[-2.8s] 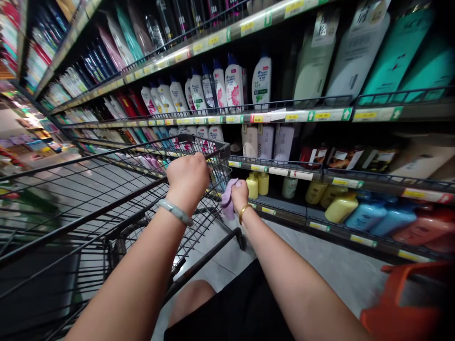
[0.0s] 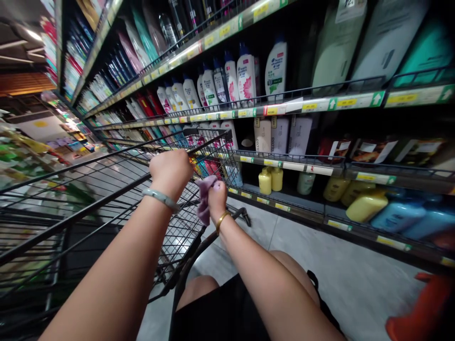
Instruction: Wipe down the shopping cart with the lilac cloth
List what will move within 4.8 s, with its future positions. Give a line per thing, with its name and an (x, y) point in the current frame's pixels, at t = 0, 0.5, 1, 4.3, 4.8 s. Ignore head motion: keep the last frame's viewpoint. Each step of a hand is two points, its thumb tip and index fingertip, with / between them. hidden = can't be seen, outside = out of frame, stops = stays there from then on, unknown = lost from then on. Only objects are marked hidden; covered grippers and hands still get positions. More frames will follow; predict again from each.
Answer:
lilac cloth: hidden hidden (189, 194) (174, 207) (174, 210)
black wire shopping cart: (128, 208) (123, 208) (100, 221) hidden (76, 224)
left hand: (190, 163)/(182, 164) (187, 161)/(178, 151) (155, 181)/(140, 186) unknown

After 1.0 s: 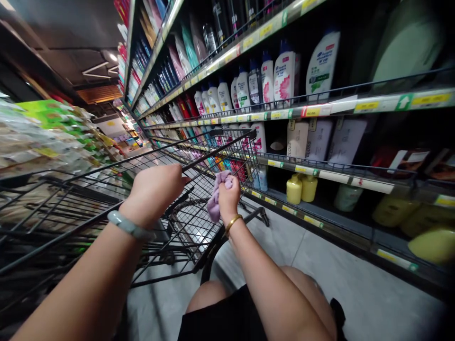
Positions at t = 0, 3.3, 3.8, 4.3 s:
lilac cloth: (217, 194) (202, 204) (202, 207) hidden
black wire shopping cart: (146, 208) hidden (130, 209) (126, 211)
right hand: (220, 183)/(221, 180) (202, 194)/(203, 187) (203, 195)/(204, 190) unknown

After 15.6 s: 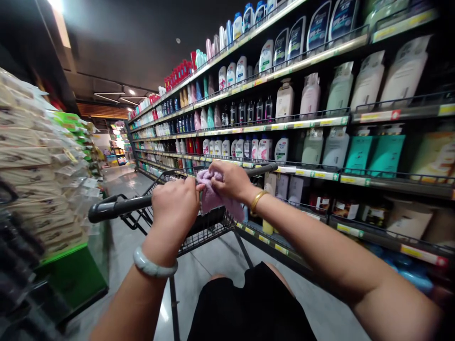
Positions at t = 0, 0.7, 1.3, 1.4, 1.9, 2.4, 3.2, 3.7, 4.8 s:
lilac cloth: (215, 194) (226, 195) (194, 207) (201, 205) (176, 211) (187, 206) (207, 198) (215, 196) (236, 192)
black wire shopping cart: (199, 214) (191, 217) (173, 238) (171, 233) (166, 232) (169, 221) (166, 215) (157, 214) (147, 218)
left hand: (201, 186)/(191, 189) (172, 199)/(144, 213) (176, 200)/(161, 205) (169, 201)/(160, 202) (143, 194)/(148, 210) (143, 196)/(157, 208) (176, 191)/(178, 202) (176, 188)/(175, 199) (201, 188)/(201, 194)
right hand: (215, 178)/(211, 174) (210, 176)/(212, 178) (183, 190)/(185, 189) (196, 188)/(198, 187) (167, 201)/(175, 196) (177, 188)/(181, 190) (190, 178)/(191, 181) (195, 176)/(197, 179) (215, 176)/(219, 179)

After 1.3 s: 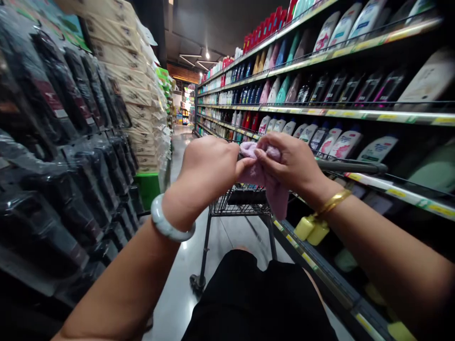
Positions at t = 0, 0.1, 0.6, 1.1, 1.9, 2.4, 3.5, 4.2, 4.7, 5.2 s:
lilac cloth: (266, 175) (272, 176) (249, 172) (262, 171) (279, 171) (286, 173) (308, 178) (294, 173) (304, 175) (307, 178)
black wire shopping cart: (238, 196) (238, 191) (238, 187) (243, 178) (241, 171) (226, 168) (209, 169) (207, 175) (211, 175) (220, 174)
left hand: (253, 160)/(234, 160) (247, 158)/(234, 157) (229, 141)/(226, 159) (230, 143)/(233, 161) (260, 150)/(253, 163) (253, 148)/(242, 160) (264, 160)/(259, 167) (281, 169)/(272, 176) (289, 168)/(277, 175) (294, 168)/(281, 175)
right hand: (262, 152)/(262, 152) (275, 156)/(274, 156) (247, 157)/(251, 156) (259, 148)/(259, 151) (268, 143)/(267, 147) (271, 143)/(271, 147) (288, 152)/(291, 157) (288, 164)/(284, 161) (311, 162)/(311, 159) (314, 167)/(313, 165)

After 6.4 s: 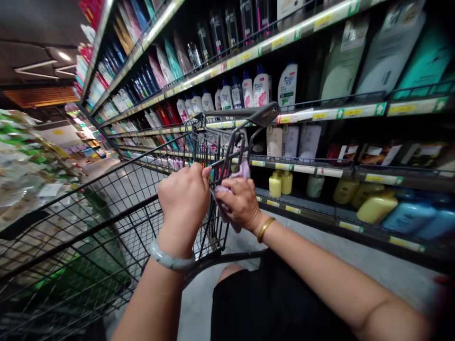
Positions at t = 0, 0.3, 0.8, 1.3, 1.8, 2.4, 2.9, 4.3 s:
lilac cloth: (231, 191) (230, 177) (220, 186) (219, 186) (213, 185) (195, 194) (181, 217) (228, 203)
black wire shopping cart: (142, 223) (156, 209) (136, 224) (135, 230) (157, 218) (152, 219) (162, 217) (194, 200)
left hand: (206, 169)/(198, 179) (186, 180)/(176, 189) (170, 187)/(162, 204) (185, 185)/(180, 190) (157, 208)/(148, 229) (170, 207)/(168, 210) (128, 252)/(123, 269) (196, 198)/(187, 203)
right hand: (219, 193)/(215, 190) (216, 182)/(212, 176) (207, 185)/(202, 182) (201, 192)/(198, 185) (189, 198)/(185, 190) (176, 211)/(175, 203) (163, 245)/(159, 234) (223, 197)/(219, 192)

